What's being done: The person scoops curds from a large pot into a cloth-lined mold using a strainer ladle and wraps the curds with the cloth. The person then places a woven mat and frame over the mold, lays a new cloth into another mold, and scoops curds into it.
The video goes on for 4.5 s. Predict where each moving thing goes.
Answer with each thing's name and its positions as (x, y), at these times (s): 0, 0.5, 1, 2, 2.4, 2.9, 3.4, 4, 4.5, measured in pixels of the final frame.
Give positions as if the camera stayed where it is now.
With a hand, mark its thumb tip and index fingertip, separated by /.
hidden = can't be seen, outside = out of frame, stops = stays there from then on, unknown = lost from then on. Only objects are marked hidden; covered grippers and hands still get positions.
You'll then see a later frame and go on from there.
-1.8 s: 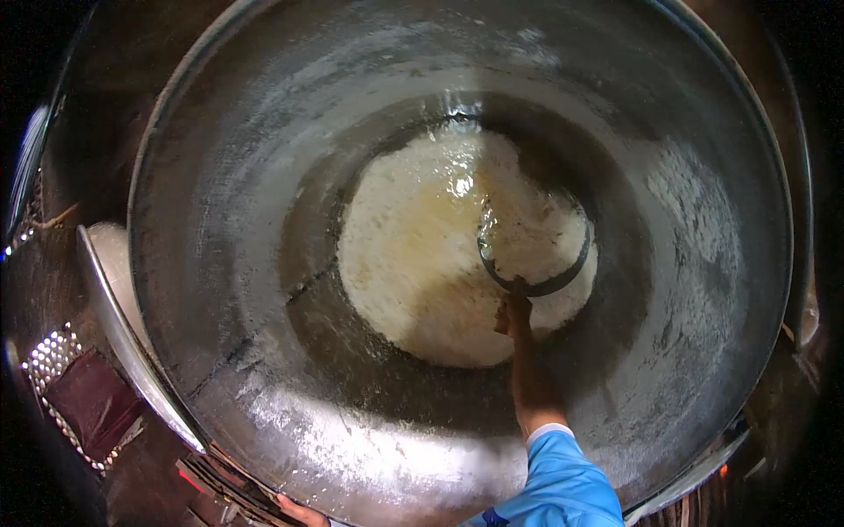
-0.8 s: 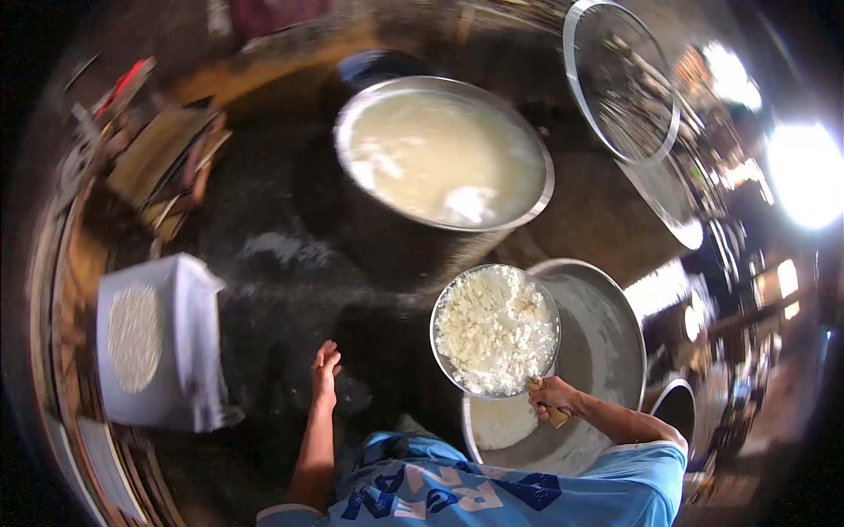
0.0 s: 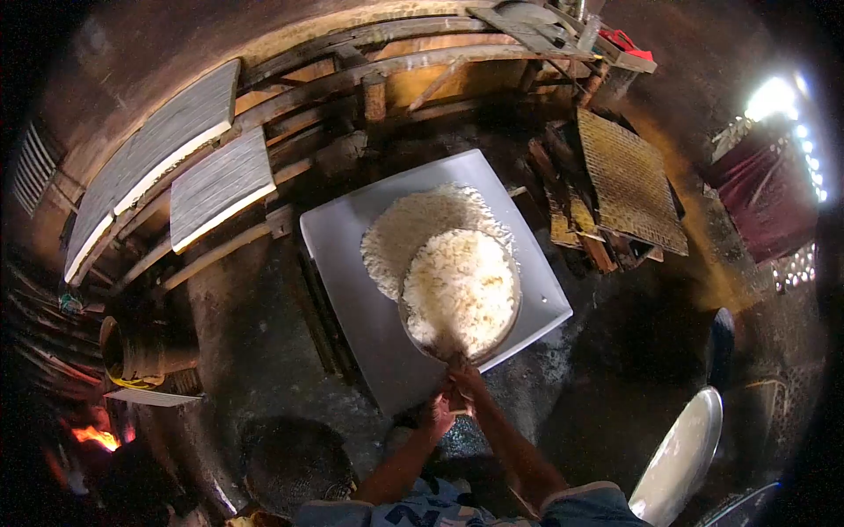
round metal ladle with wooden handle: (460, 296) (474, 278) (679, 465) outside outside outside outside (470, 304) (464, 271)
left hand: (445, 396)/(450, 385) (445, 390)/(447, 387) (520, 443)/(515, 434) outside/(552, 520) outside/(550, 517) outside (509, 479)/(508, 470) (427, 394)/(431, 386) (409, 389)/(412, 384)
right hand: (448, 373)/(449, 372) (450, 329)/(447, 333) (615, 509)/(617, 508) outside outside outside outside (451, 372)/(449, 377) (437, 310)/(436, 311)

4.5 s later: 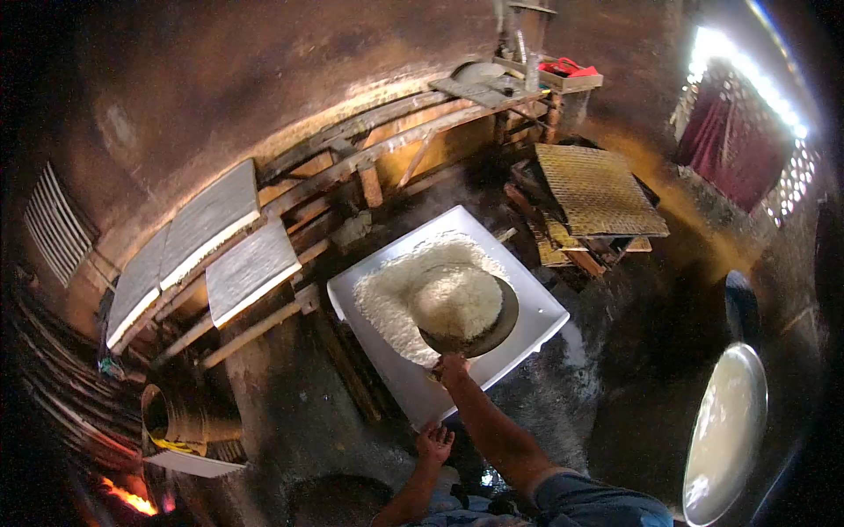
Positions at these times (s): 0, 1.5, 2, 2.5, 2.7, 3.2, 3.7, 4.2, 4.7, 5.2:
round metal ladle with wooden handle: (463, 310) outside outside outside outside outside (470, 343) (445, 310) (602, 304) outside
left hand: (429, 426)/(433, 423) outside outside outside outside (409, 435)/(412, 439) (373, 363)/(380, 368) (372, 355)/(378, 364) (431, 383)/(412, 376) outside
right hand: (445, 350)/(444, 351) outside outside outside outside outside (465, 414)/(466, 410) (445, 359)/(444, 367) (581, 378)/(600, 374) outside

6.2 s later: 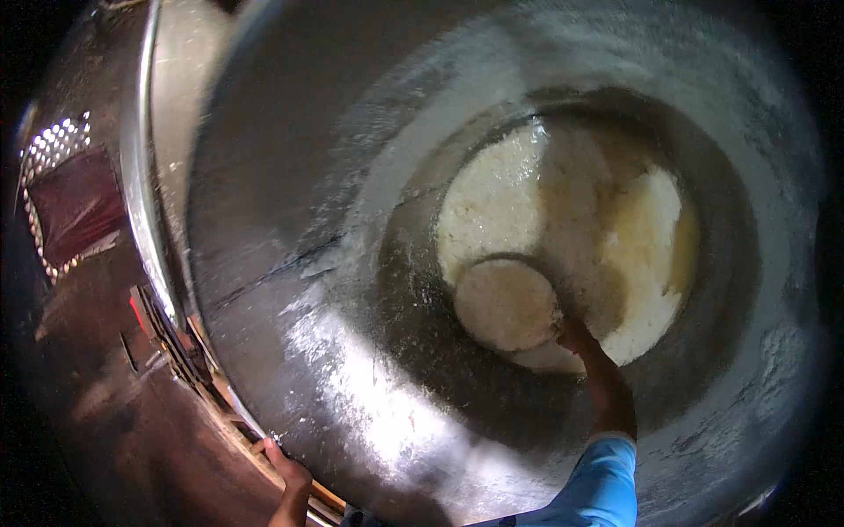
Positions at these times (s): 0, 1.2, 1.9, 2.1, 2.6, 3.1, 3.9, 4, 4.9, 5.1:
round metal ladle with wooden handle: (506, 304) (256, 525) (261, 468) (263, 466) (244, 443) (165, 480) (624, 321) (609, 329) (510, 513) outside
left hand: (264, 440)/(285, 421) (311, 497)/(318, 491) (314, 488)/(321, 476) (304, 494)/(316, 484) (306, 488)/(315, 479) (270, 485)/(275, 467) (255, 479)/(261, 449) (250, 469)/(254, 442) (266, 484)/(284, 463) (279, 487)/(284, 473)
right hand: (558, 339)/(558, 323) outside (282, 483)/(284, 483) (284, 480)/(286, 479) (263, 453)/(261, 447) (213, 511)/(210, 505) (663, 362)/(672, 352) (649, 369)/(657, 359) outside outside

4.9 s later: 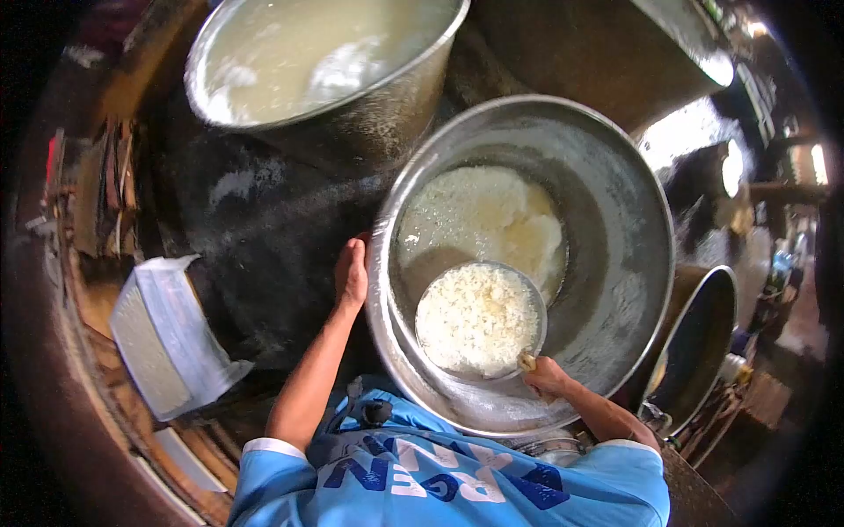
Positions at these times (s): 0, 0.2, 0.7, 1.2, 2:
round metal ladle with wooden handle: (480, 320) (477, 324) (314, 433) (153, 437) (110, 404)
left hand: (355, 243)/(364, 238) (302, 290)/(310, 279) (273, 490)/(279, 480) (233, 521)/(245, 502) (262, 526)/(274, 514)
right hand: (530, 377)/(536, 379) (537, 406)/(540, 403) outside (220, 489)/(221, 485) (151, 435)/(150, 424)

